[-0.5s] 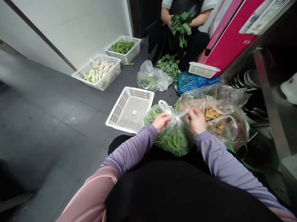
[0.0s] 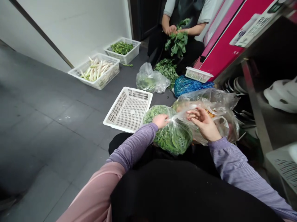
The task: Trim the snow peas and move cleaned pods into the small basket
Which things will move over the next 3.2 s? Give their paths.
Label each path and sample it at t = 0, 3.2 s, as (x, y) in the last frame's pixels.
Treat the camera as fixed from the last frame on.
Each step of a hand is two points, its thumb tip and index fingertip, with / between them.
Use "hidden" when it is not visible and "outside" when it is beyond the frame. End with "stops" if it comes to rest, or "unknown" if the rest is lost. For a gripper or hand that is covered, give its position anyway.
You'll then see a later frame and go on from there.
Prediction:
clear plastic bag: (170, 129) (121, 89)
pile of green snow peas: (170, 134) (121, 105)
left hand: (169, 122)/(168, 119) (108, 83)/(109, 88)
right hand: (189, 119)/(190, 112) (129, 51)/(130, 56)

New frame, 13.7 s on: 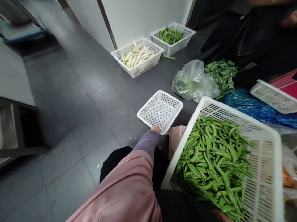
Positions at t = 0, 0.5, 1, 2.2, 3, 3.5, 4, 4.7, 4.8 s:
small white plastic basket: (160, 112) (161, 117) (166, 127) stops
handful of snow pea pods: hidden hidden hidden outside outside (228, 221) (283, 205) outside outside
left hand: (161, 133)/(160, 132) (163, 136)/(161, 134) (191, 182)/(191, 175) outside (223, 204)/(224, 196) (225, 221)/outside (190, 196)/(190, 192) (227, 216)/(218, 206) (223, 209)/(214, 204)

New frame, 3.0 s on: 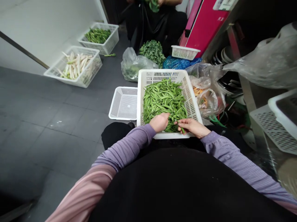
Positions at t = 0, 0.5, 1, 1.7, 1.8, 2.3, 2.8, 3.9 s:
handful of snow pea pods: (181, 127) (172, 123) (189, 100) (176, 121) (175, 119) (177, 121) (181, 123) (176, 113)
left hand: (167, 118)/(169, 116) (169, 124)/(168, 127) (159, 131)/(160, 130) (171, 122)/(170, 123) (169, 120)/(167, 123) (172, 128)/(170, 130) (159, 118)/(159, 116) (164, 128)/(161, 128)
right hand: (176, 125)/(178, 126) (170, 125)/(171, 128) (181, 99)/(182, 100) (169, 116)/(176, 118) (170, 120)/(177, 121) (171, 117)/(172, 118) (174, 125)/(174, 126) (174, 113)/(177, 112)

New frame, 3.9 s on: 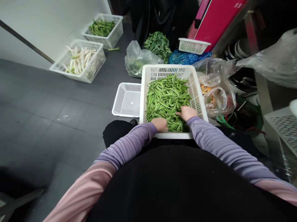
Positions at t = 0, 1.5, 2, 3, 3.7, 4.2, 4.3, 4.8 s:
handful of snow pea pods: (180, 112) (175, 120) (179, 120) (180, 122) (173, 120) (184, 114) (171, 119) (175, 118)
left hand: (167, 128)/(164, 127) (171, 122)/(171, 124) (163, 128)/(164, 129) (173, 124)/(172, 128) (171, 124)/(169, 127) (159, 129)/(161, 129) (160, 126)/(161, 125) (170, 118)/(170, 121)
right hand: (178, 111)/(182, 110) (177, 121)/(174, 119) (176, 121)/(177, 121) (179, 122)/(178, 121) (175, 122)/(175, 123) (183, 111)/(181, 110) (173, 119)/(170, 118) (173, 119)/(170, 117)

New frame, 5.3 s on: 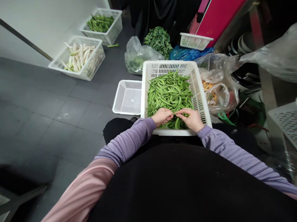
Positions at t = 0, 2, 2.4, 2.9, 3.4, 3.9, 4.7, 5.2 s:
handful of snow pea pods: (178, 115) (165, 122) (174, 118) (178, 115) (194, 106) (186, 110) (177, 113) (175, 113)
left hand: (172, 115)/(172, 118) (161, 128)/(160, 125) (168, 120)/(169, 123) (171, 116)/(171, 118) (165, 126)/(165, 126) (171, 119)/(174, 123) (169, 114)/(169, 118) (167, 112)/(168, 117)
right hand: (176, 114)/(174, 114) (165, 125)/(166, 127) (171, 120)/(171, 118) (171, 117)/(175, 115) (183, 106)/(188, 105) (178, 108)/(184, 106) (168, 114)/(174, 115) (165, 115)/(172, 115)

